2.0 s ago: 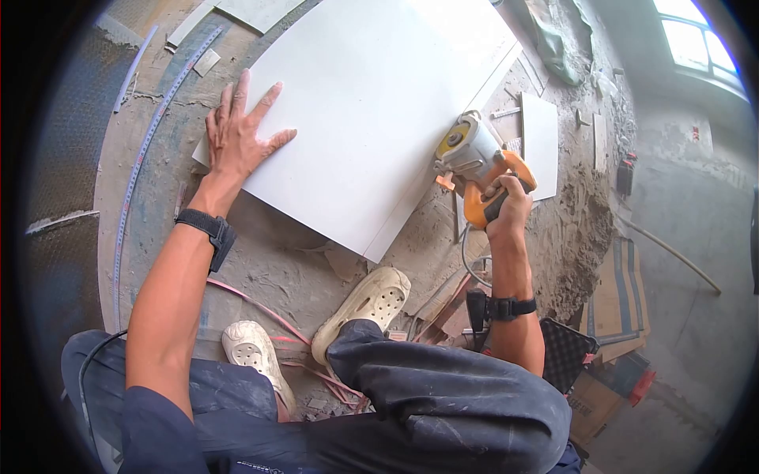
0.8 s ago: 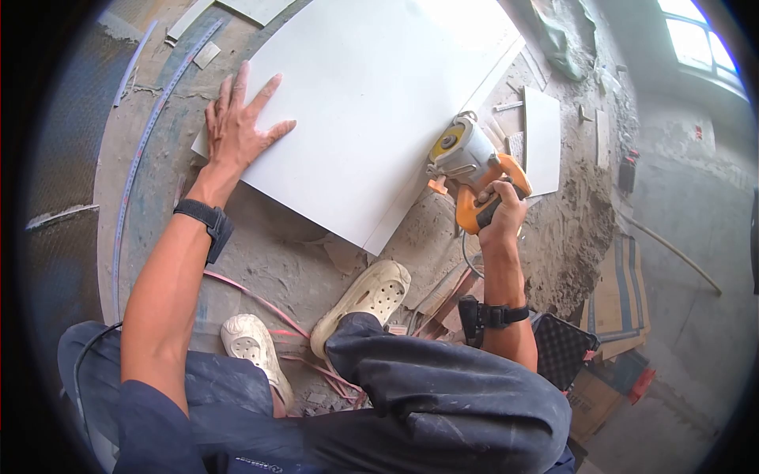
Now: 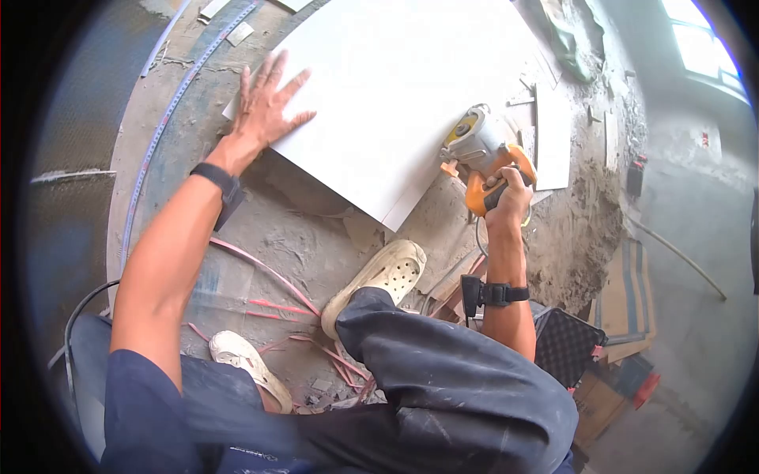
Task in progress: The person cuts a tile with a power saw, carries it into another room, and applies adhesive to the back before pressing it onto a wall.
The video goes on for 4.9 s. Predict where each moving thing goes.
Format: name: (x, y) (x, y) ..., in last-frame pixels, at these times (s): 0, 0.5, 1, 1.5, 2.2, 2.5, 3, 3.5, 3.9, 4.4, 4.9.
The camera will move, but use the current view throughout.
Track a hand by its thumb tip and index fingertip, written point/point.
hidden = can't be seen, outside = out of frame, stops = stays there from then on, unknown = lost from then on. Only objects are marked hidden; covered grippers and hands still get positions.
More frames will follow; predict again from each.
orange and grey power saw: (486, 156) (484, 156) (482, 161) (481, 166) (482, 163) (483, 162) (478, 171) (476, 175) (475, 177) (472, 182) (469, 188)
left hand: (311, 117)/(306, 69) (277, 159)/(307, 113) (275, 147)/(316, 110) (275, 146)/(316, 108) (276, 149)/(316, 109) (279, 151)/(317, 109) (277, 148)/(317, 109) (281, 151)/(318, 109) stops
right hand: (503, 168)/(506, 161) (502, 171)/(504, 163) (499, 177)/(502, 168) (499, 182)/(502, 174) (501, 177)/(504, 170) (501, 175)/(505, 172) (497, 188)/(499, 180) (493, 192)/(497, 183) (492, 193)/(496, 184) (491, 197)/(492, 191) (488, 204)/(492, 195)

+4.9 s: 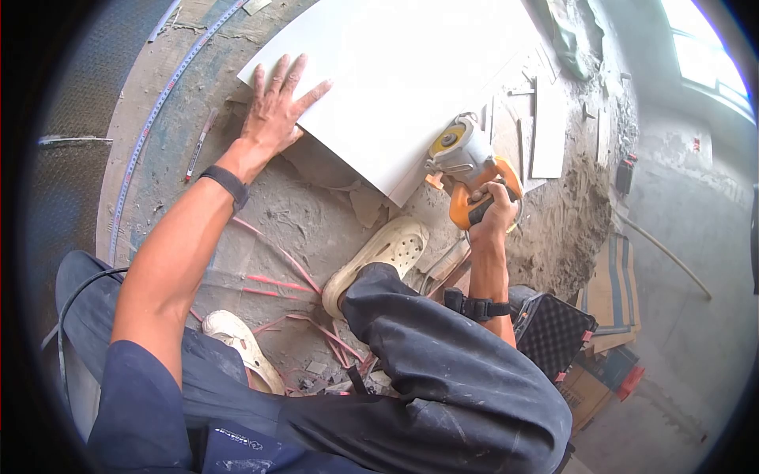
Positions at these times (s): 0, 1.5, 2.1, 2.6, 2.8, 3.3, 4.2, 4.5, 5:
orange and grey power saw: (472, 167) (461, 180) (458, 186) (452, 193) (451, 196) (447, 201) (439, 211) (438, 214) (434, 217)
right hand: (490, 183)/(494, 175) (478, 195)/(486, 184) (475, 202)/(479, 193) (470, 210)/(473, 201) (469, 213)/(472, 203) (467, 218)/(468, 213) (461, 228)/(461, 229) (459, 232)/(460, 230) (453, 237)/(458, 227)

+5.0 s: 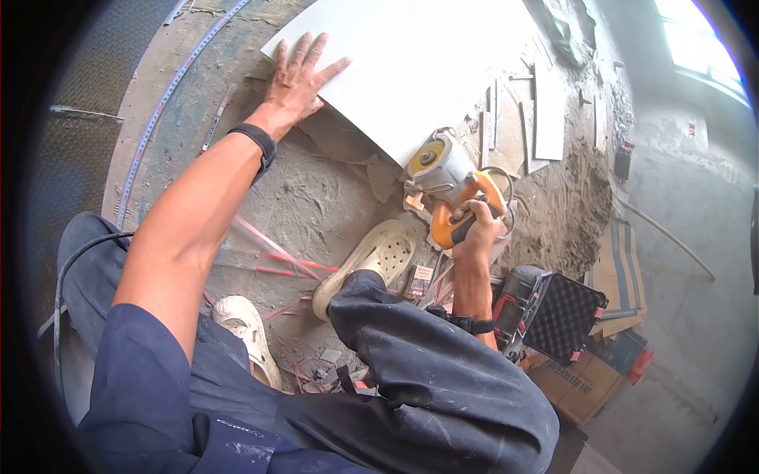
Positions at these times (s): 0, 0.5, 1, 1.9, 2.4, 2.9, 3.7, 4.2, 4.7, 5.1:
orange and grey power saw: (451, 184) (448, 188) (446, 193) (466, 166) (464, 161) (454, 174) (442, 189) (453, 189) (447, 189) (461, 194)
right hand: (471, 201)/(475, 193) (469, 206)/(471, 202) (466, 213)/(467, 208) (485, 184)/(486, 181) (481, 180)/(486, 176) (470, 195)/(474, 190) (459, 211)/(463, 204) (471, 211)/(474, 208) (463, 212)/(469, 205) (482, 215)/(485, 205)

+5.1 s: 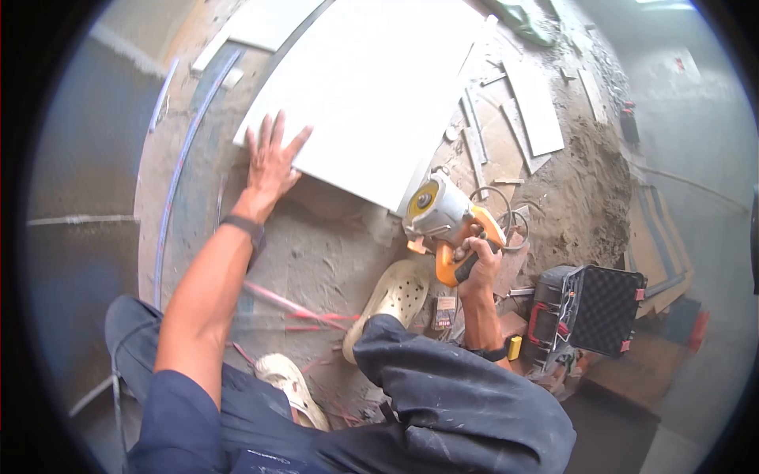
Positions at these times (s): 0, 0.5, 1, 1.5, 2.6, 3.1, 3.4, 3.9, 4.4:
orange and grey power saw: (448, 222) (484, 177) (510, 157) stops
large white tile: (368, 83) (372, 77) (377, 70) (380, 71) (385, 56) (385, 56) (385, 56) (384, 50) (430, 40)
right hand: (474, 237)/(476, 226) (516, 179)/(511, 174) (556, 151)/(544, 150) (556, 146)/(548, 152) unknown

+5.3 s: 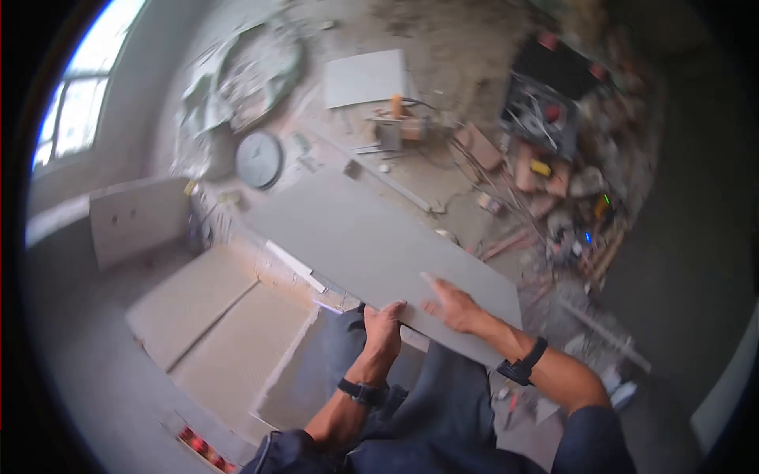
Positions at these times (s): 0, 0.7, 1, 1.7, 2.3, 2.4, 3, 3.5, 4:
large white tile: (385, 258) (502, 381) (532, 407) (528, 455) (539, 459) (541, 459) (599, 445) (654, 419) (696, 376)
left hand: (403, 302)/(395, 289) (488, 398)/(490, 378) (520, 419)/(524, 399) (539, 440)/(540, 426) (609, 418)/(601, 412) (627, 419)/(621, 419) (654, 392)/(652, 391) (682, 364)/(680, 365) (689, 343)/(688, 347)
right hand: (425, 309)/(433, 277) (484, 426)/(490, 414) (511, 454)/(512, 451) outside (517, 472)/(507, 473) (521, 470)/(511, 472) (579, 462)/(576, 462) (639, 434)/(637, 434) (681, 400)/(680, 398)

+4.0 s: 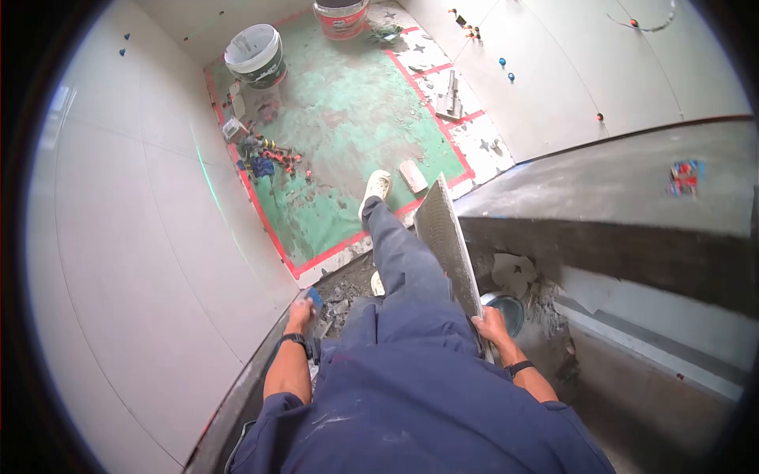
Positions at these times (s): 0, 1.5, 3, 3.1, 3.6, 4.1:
large white tile: (452, 261) (446, 55) (451, 94) (449, 100) (453, 118) (470, 149)
left hand: (310, 296)/(311, 305) (431, 46)/(436, 50) (456, 78)/(458, 85) (450, 82)/(454, 88) (459, 105)/(463, 108) (473, 139)/(475, 140)
right hand: (475, 318)/(476, 311) (444, 54)/(445, 55) (368, 74)/(365, 75) (358, 86)/(354, 89) (378, 140)/(368, 143) (407, 175)/(399, 179)

